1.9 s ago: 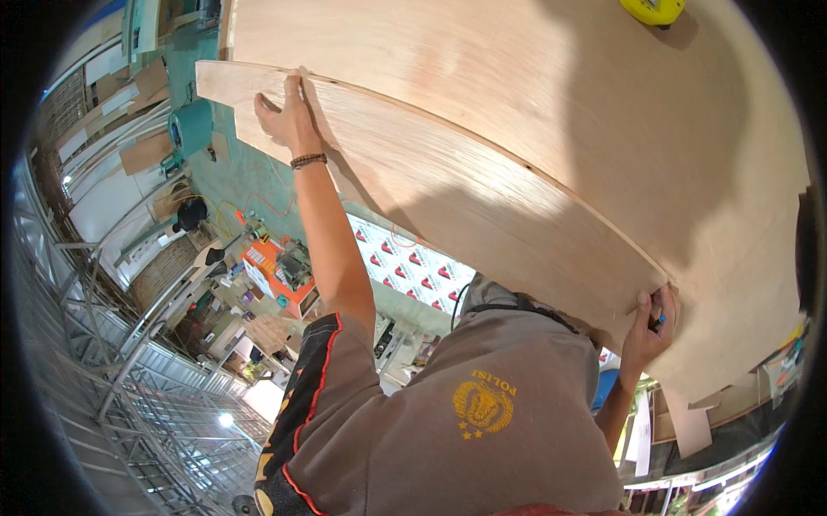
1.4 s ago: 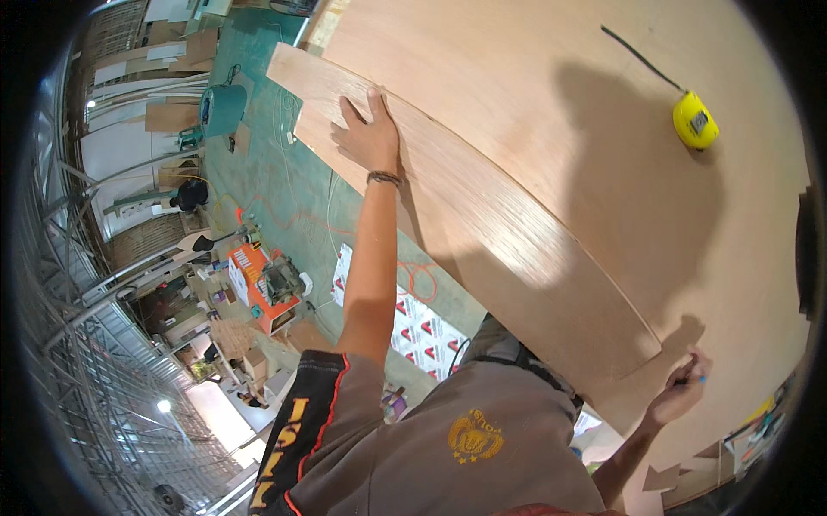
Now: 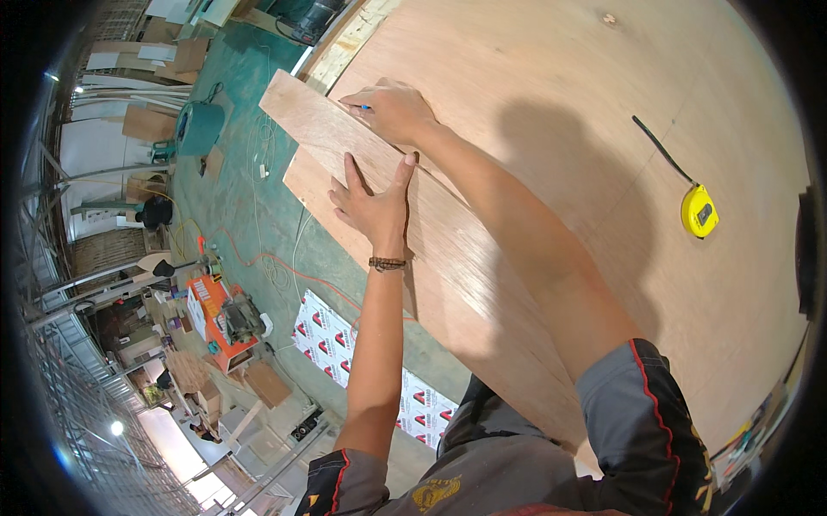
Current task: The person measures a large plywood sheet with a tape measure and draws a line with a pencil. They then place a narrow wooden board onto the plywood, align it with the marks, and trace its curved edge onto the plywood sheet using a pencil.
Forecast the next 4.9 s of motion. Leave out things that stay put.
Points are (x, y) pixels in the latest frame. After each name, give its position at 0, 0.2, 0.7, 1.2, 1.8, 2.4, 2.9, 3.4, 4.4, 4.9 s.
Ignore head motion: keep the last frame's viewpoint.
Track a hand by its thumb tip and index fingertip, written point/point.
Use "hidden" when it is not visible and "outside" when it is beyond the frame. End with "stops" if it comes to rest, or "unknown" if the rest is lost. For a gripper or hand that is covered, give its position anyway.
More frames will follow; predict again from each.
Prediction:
narrow wooden board: hidden (458, 244) (456, 252) (482, 294) (536, 337) (556, 353) (564, 359) (543, 335) (521, 320) (548, 337)
black and blue pencil: (359, 107) (358, 107) (365, 88) (724, 312) (624, 421) (645, 443) (647, 443) stops
right hand: (355, 111)/(342, 104) (354, 111)/(341, 106) (354, 92)/(350, 90) (709, 302)/(701, 296) (593, 431)/(647, 401) (620, 453)/(661, 423) stops

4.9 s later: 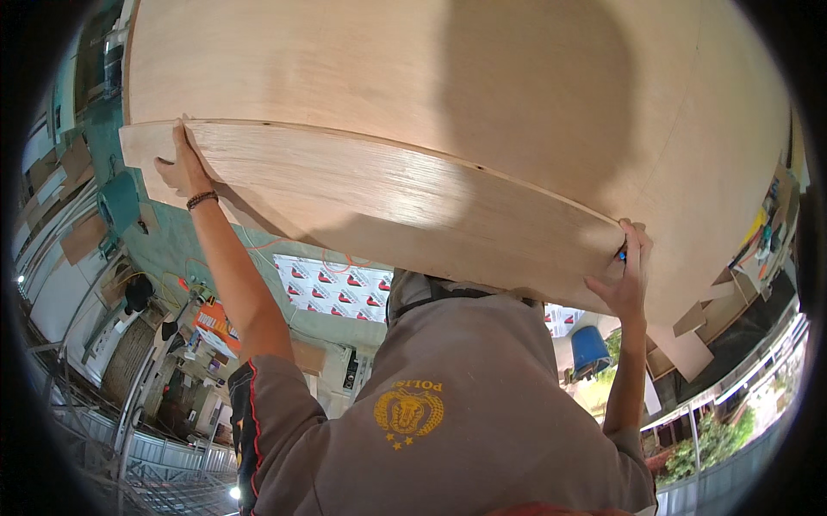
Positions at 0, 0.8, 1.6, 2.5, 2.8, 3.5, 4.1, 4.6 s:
narrow wooden board: (372, 178) (374, 180) (380, 180) (401, 184) (376, 182) (335, 170) (318, 146) (270, 150)
black and blue pencil: (623, 254) (624, 262) (624, 261) (625, 260) (629, 260) (629, 257) (226, 51) (139, 105)
left hand: (181, 123)/(158, 160) (178, 126)/(160, 158) (179, 127)/(160, 159) (179, 127)/(160, 160) (177, 137)/(159, 160) (191, 120)/(161, 157) (177, 128)/(163, 147) (179, 132)/(168, 135)
right hand: (591, 280)/(622, 222) (594, 279)/(624, 226) (594, 282)/(625, 227) (593, 283)/(623, 226) (598, 282)/(629, 226) (602, 276)/(631, 223) (216, 60)/(218, 53) (138, 114)/(141, 110)

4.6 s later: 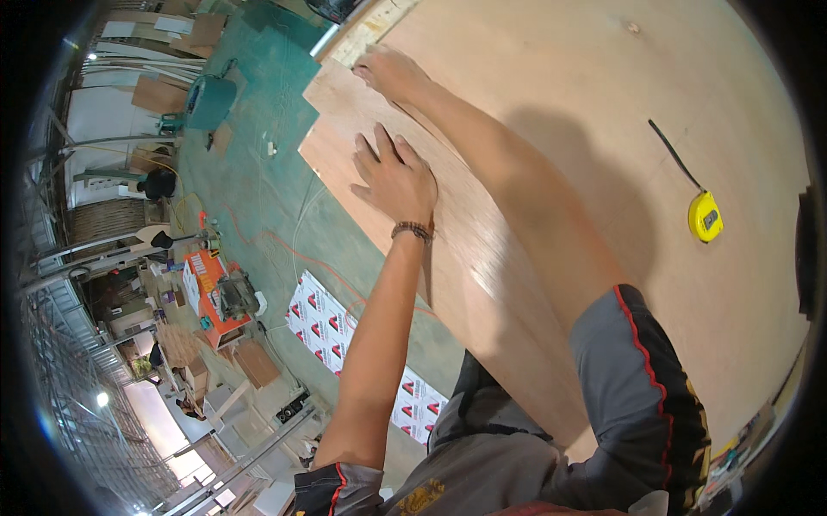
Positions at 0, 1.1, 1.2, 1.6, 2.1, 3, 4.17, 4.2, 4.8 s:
narrow wooden board: (472, 239) (521, 289) (521, 286) (577, 354) (646, 408) (704, 430) (530, 318) (530, 309) (536, 188)
black and blue pencil: (360, 67) (679, 410) (674, 416) (621, 408) (684, 455) (732, 457) (597, 394) (597, 384) (477, 362)
left hand: (400, 142)/(378, 129) (421, 131)/(361, 130) (421, 127)/(361, 127) (464, 258)/(424, 231) (582, 377)/(569, 349) (448, 409)/(436, 403) (387, 411)/(388, 408) (386, 412)/(388, 409) (352, 348)/(356, 348)
right hand: (355, 74)/(356, 74) (676, 416)/(677, 410) (668, 417)/(673, 413) (598, 420)/(626, 415) (652, 465)/(682, 455) (698, 465)/(723, 463) (551, 392)/(606, 386) (545, 382)/(604, 374) (554, 282)/(620, 287)

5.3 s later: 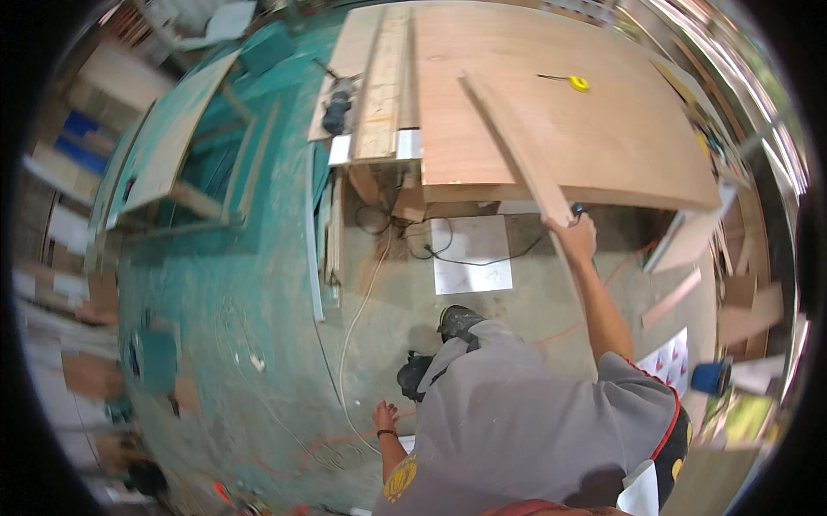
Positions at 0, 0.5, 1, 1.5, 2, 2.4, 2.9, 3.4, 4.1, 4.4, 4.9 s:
narrow wooden board: (543, 187) (545, 186) (518, 115) stops
black and blue pencil: (578, 210) (562, 183) (549, 86) (496, 116) (415, 168) (338, 227) (350, 239) (541, 144) (676, 194) (666, 188) (647, 136)
yellow tape measure: (579, 84) (579, 84) (579, 84) (582, 85) (519, 77) (329, 243) (345, 252) (413, 200) (474, 164) (472, 160) (473, 102)
large plywood sheet: (575, 97) (575, 97) (575, 97) (575, 97) (575, 97) (575, 97) (575, 97) (575, 97) (568, 119) (563, 104) (562, 81)
left hand: (381, 398)/(385, 399) (356, 331)/(357, 333) (401, 309)/(399, 315) (401, 330)/(398, 339) (395, 339)/(395, 345) (320, 331)/(327, 332) (331, 248)/(339, 241) (408, 192)/(410, 203) (481, 162)/(462, 164) (476, 152)/(456, 159) (481, 93)/(459, 100)
right hand: (545, 221)/(574, 224) (532, 196)/(564, 189) (539, 92)/(558, 89) (571, 88)/(590, 83) (512, 83)/(524, 78) (336, 266)/(343, 235) (349, 271)/(358, 247) (523, 148)/(534, 146) (668, 187)/(672, 192) (661, 181)/(659, 186) (640, 130)/(644, 140)

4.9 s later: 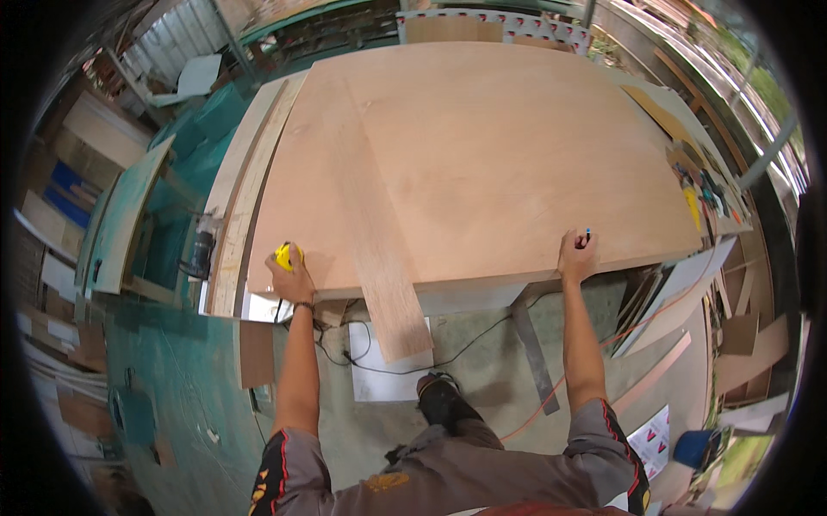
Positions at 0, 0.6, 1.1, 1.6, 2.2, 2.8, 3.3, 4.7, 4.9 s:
narrow wooden board: (370, 219) (370, 219) (362, 181) (281, 265) (209, 298) (128, 298) (137, 219) (242, 84) (251, 73)
black and blue pencil: (587, 237) (542, 204) hidden hidden (212, 325) (119, 324) (126, 245) (232, 88) (240, 80)
yellow tape measure: (288, 257) (291, 368) outside (261, 508) (195, 460) (131, 351) (135, 265) (215, 116) (238, 96)
large plywood sheet: (472, 155) (445, 130) stops
left hand: (293, 245)/(276, 255) (293, 356)/(290, 363) outside (261, 505)/(269, 503) (201, 451)/(207, 452) (141, 345)/(143, 350) (150, 262)/(151, 270) (226, 118)/(223, 122) (238, 105)/(235, 109)
right hand: (574, 230)/(581, 244) (528, 211)/(543, 205) (360, 214)/(390, 191) (276, 294)/(309, 271) (202, 326)/(225, 329) (120, 313)/(131, 329) (130, 239)/(129, 250) (236, 86)/(231, 93) (244, 78)/(237, 85)

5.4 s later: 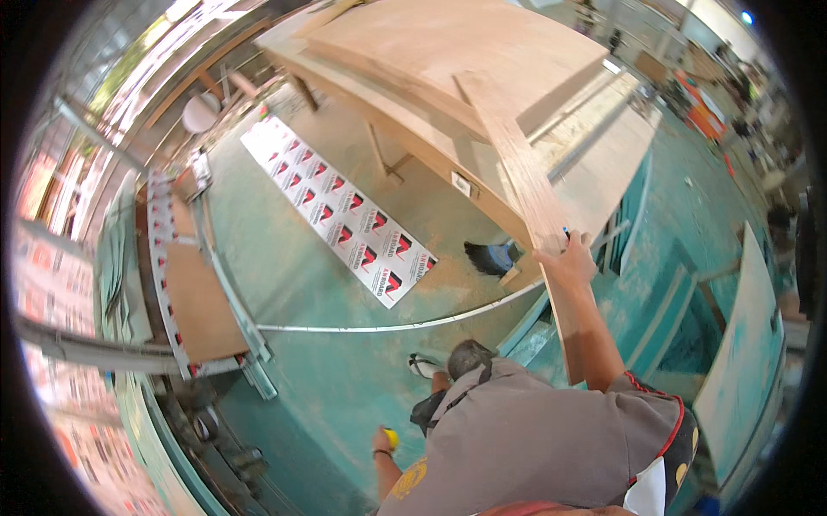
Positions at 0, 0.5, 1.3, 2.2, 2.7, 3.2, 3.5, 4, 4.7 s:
narrow wooden board: (536, 200) (495, 138) (453, 25) (487, 58) (488, 58) (488, 58) (488, 58) (488, 59) (485, 48)
black and blue pencil: (566, 235) (536, 187) (444, 56) (469, 58) (482, 59) (397, 65) (403, 75) (403, 75) (397, 67)
yellow tape measure: (389, 439) (320, 332) (308, 170) (351, 84) (366, 71) (369, 62) (385, 40) hidden hidden
left hand: (381, 419)/(388, 426) (317, 310)/(323, 320) (312, 156)/(316, 162) (365, 77)/(363, 85) (378, 67)/(380, 72) (379, 59)/(382, 62) (394, 36)/(398, 37) (414, 32)/(409, 27) (419, 33)/(423, 27)
right hand: (542, 255)/(569, 240) (507, 202)/(535, 194) (432, 61)/(446, 59) (500, 74)/(495, 77) (475, 54)/(477, 59) (393, 61)/(397, 66) (401, 71)/(404, 76) (400, 71)/(404, 76) (395, 62)/(398, 68)

